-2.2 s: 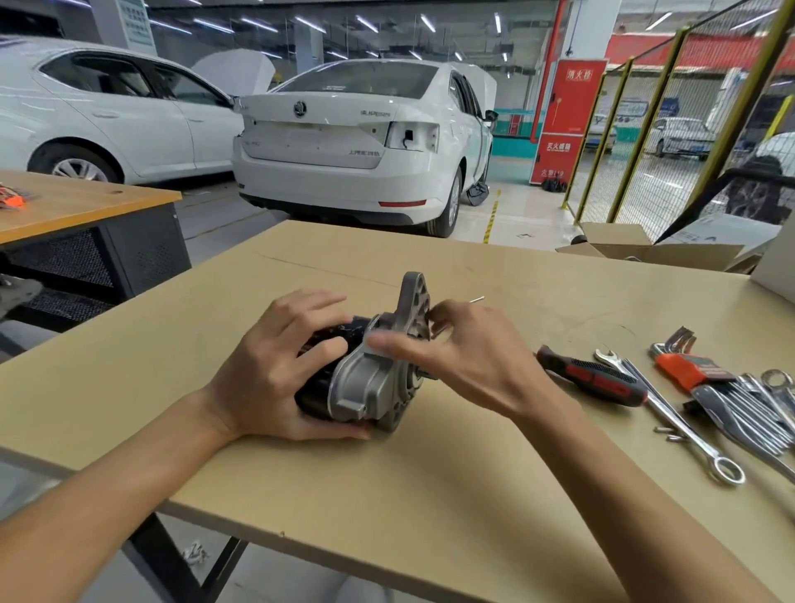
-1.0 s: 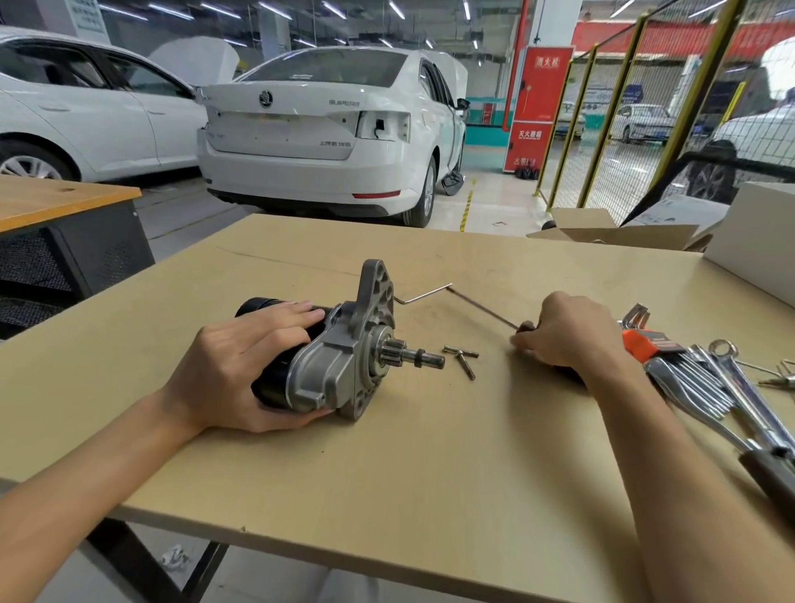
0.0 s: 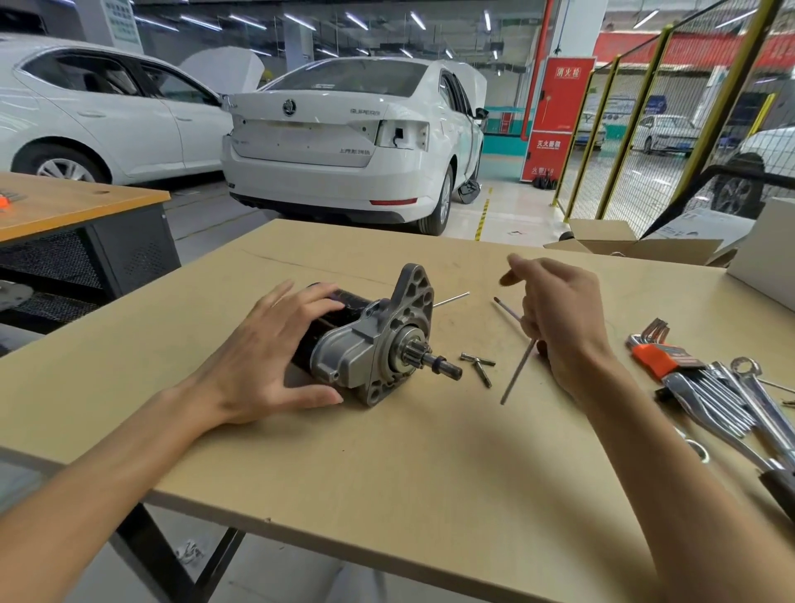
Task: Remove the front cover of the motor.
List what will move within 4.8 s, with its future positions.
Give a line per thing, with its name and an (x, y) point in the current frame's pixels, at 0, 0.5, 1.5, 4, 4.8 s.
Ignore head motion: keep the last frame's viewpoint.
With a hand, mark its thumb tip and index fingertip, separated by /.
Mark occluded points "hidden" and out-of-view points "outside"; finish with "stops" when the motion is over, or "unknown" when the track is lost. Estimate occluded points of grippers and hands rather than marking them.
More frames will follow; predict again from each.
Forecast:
black and silver starter motor: (366, 342) (346, 334) (360, 337) (324, 297) (346, 299)
long L-shaped hex key: (519, 369) (514, 387) (503, 429) (446, 444) (445, 463)
left hand: (346, 387)/(343, 304) (480, 325)/(457, 340) (389, 258)/(376, 304) (344, 235)/(332, 259) (329, 352)/(342, 269)
right hand: (513, 254)/(501, 280) (486, 261)/(477, 264) (405, 342)/(444, 371) (377, 336)/(381, 358) (369, 348)/(370, 373)

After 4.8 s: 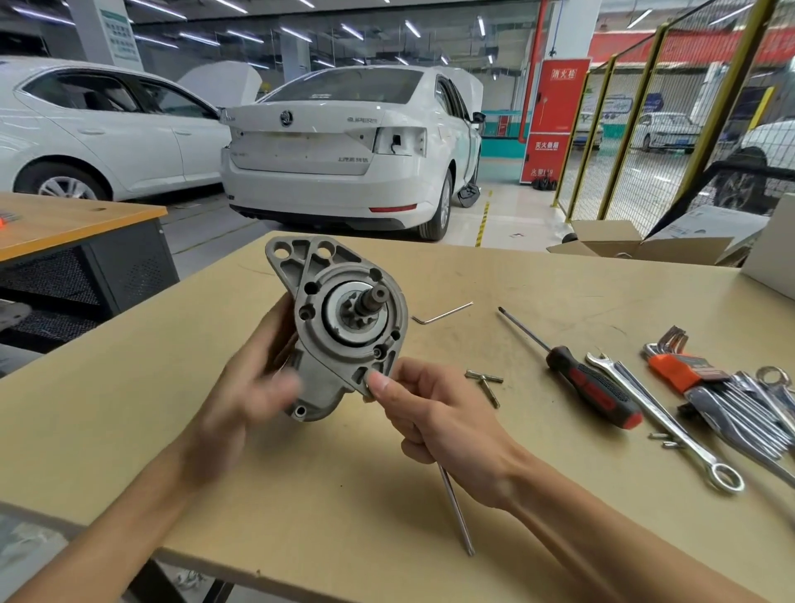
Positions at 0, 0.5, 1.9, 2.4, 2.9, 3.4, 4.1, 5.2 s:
black and silver starter motor: (338, 323) (360, 320) (365, 317) (372, 330) (370, 335) (326, 317) (327, 311) (335, 316)
long L-shaped hex key: (453, 504) (486, 435) (455, 369) (462, 345) (448, 349) (462, 356) (450, 345) (451, 340)
left hand: (321, 384)/(335, 289) (337, 382)/(339, 303) (384, 237)/(377, 261) (378, 241)/(337, 291) (364, 242)/(369, 263) (453, 347)/(425, 339) (435, 354)/(415, 326) (424, 341)/(408, 337)
right hand: (366, 375)/(368, 402) (438, 321)/(433, 346) (510, 294)/(503, 312) (541, 273)/(535, 291) (519, 276)/(516, 296) (519, 283)/(523, 317) (459, 325)/(474, 370) (473, 327)/(496, 359)

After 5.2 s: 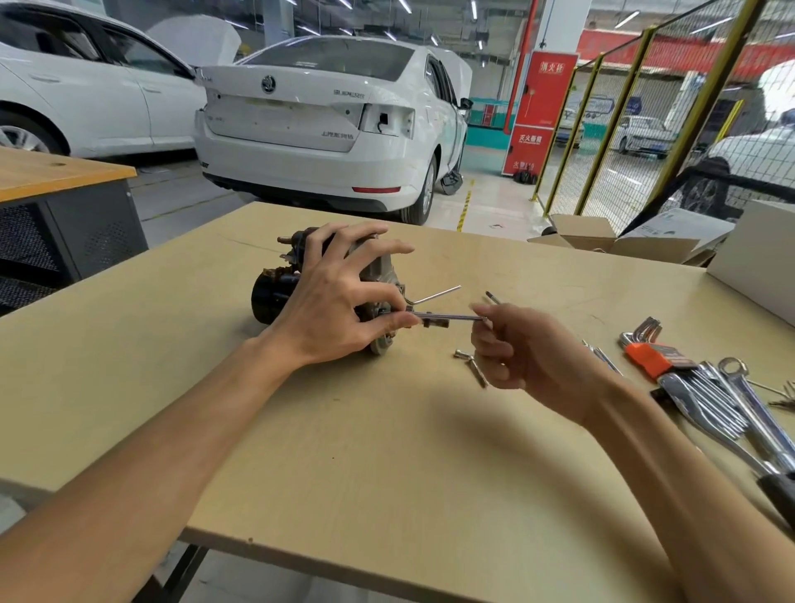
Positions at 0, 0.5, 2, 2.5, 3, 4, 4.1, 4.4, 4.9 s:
black and silver starter motor: (329, 288) (327, 288) (356, 319) stops
long L-shaped hex key: (447, 317) (443, 322) (475, 278) (432, 269) (429, 267) stops
left hand: (419, 317)/(402, 314) (421, 317)/(396, 312) (396, 217)/(360, 266) (397, 217)/(366, 264) stops
right hand: (470, 306)/(491, 338) (456, 324)/(462, 339) (437, 316)/(439, 334) (420, 308)/(426, 333) (416, 306)/(418, 331) (420, 300)/(418, 331) stops

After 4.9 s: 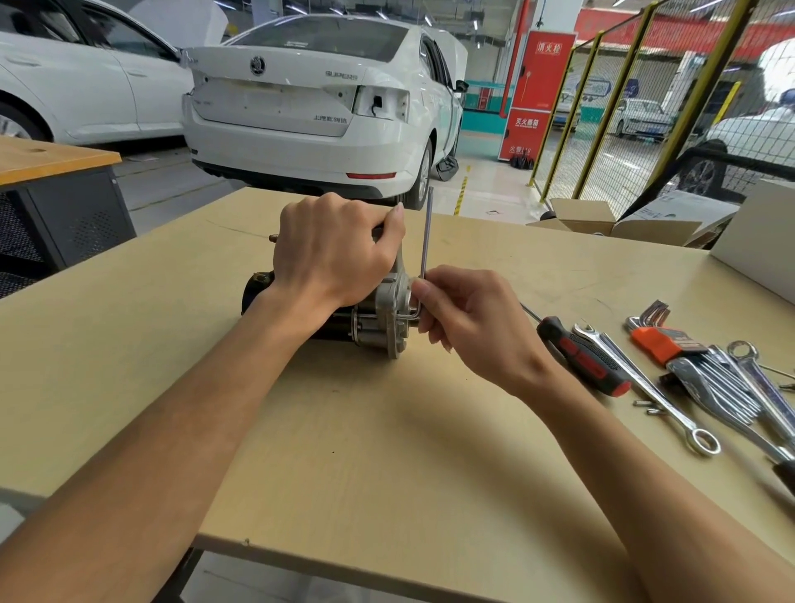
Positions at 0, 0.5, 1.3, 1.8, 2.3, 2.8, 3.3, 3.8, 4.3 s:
black and silver starter motor: (348, 308) (365, 292) (371, 289) (370, 291) (376, 289) (372, 298) stops
long L-shaped hex key: (425, 249) (421, 258) (440, 265) (429, 264) (429, 252) (436, 254) (425, 249) (421, 245) (480, 261)
left hand: (397, 200)/(365, 247) (382, 192)/(371, 235) (374, 194)/(378, 229) (374, 193)/(380, 231) (379, 191)/(383, 229) (383, 202)/(351, 247) stops
right hand: (420, 283)/(420, 316) (404, 293)/(407, 320) (427, 272)/(425, 308) (413, 271)/(408, 307) (417, 255)/(410, 296) (427, 253)/(420, 293) (416, 259)/(416, 282) (412, 269)/(417, 284) (449, 245)/(412, 277)

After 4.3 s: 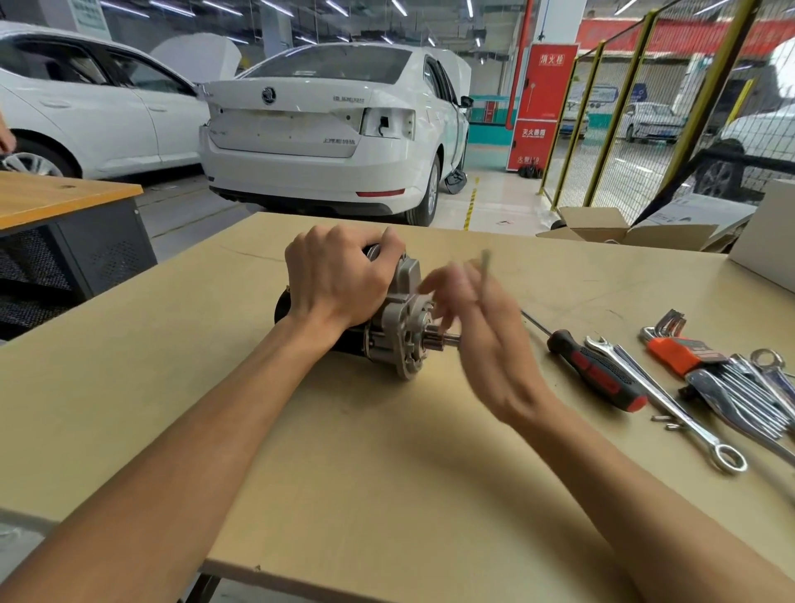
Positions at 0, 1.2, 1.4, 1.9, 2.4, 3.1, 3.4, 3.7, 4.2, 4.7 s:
black and silver starter motor: (373, 321) (378, 316) (374, 318) (372, 315) (339, 307) stops
long L-shaped hex key: (482, 280) (445, 328) (438, 326) (448, 330) (471, 332) (478, 335) (481, 329) stops
left hand: (388, 225)/(359, 272) (383, 230)/(379, 256) (378, 230)/(370, 268) (436, 305)/(425, 258) (454, 328)/(436, 323) (459, 328)/(429, 322) (461, 321)/(432, 318) stops
right hand: (451, 266)/(417, 298) (448, 309)/(445, 319) (446, 311)/(444, 320) (455, 302)/(463, 323) (488, 281)/(486, 297) (498, 314)/(521, 359) (516, 288)/(496, 356) (513, 332)/(487, 362) (518, 330)/(488, 332) (495, 316)/(495, 353)

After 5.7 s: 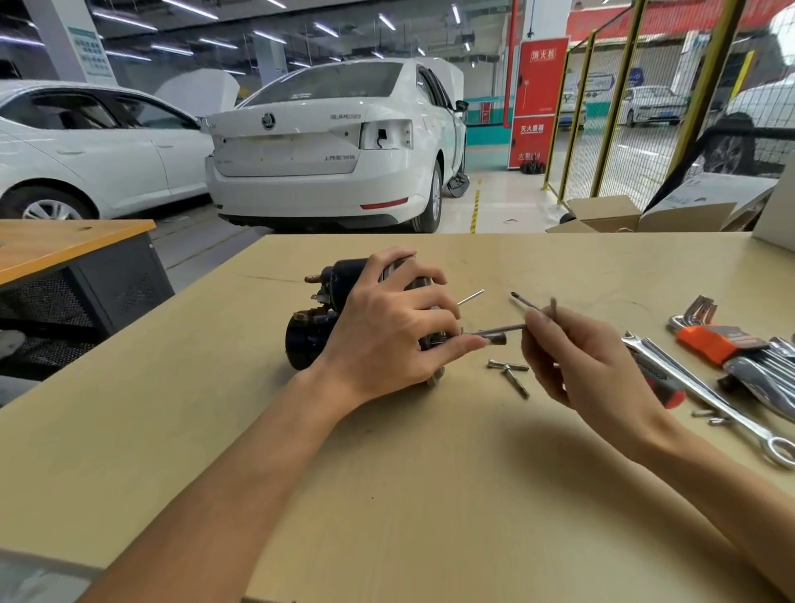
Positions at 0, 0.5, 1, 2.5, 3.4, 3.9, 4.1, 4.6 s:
right hand: (530, 307)/(528, 356) (541, 335)/(506, 341) (527, 310)/(534, 358) (543, 339)/(509, 338) (540, 335)/(517, 345) (534, 307)/(559, 371) (531, 308)/(528, 355) (536, 332)/(510, 331)

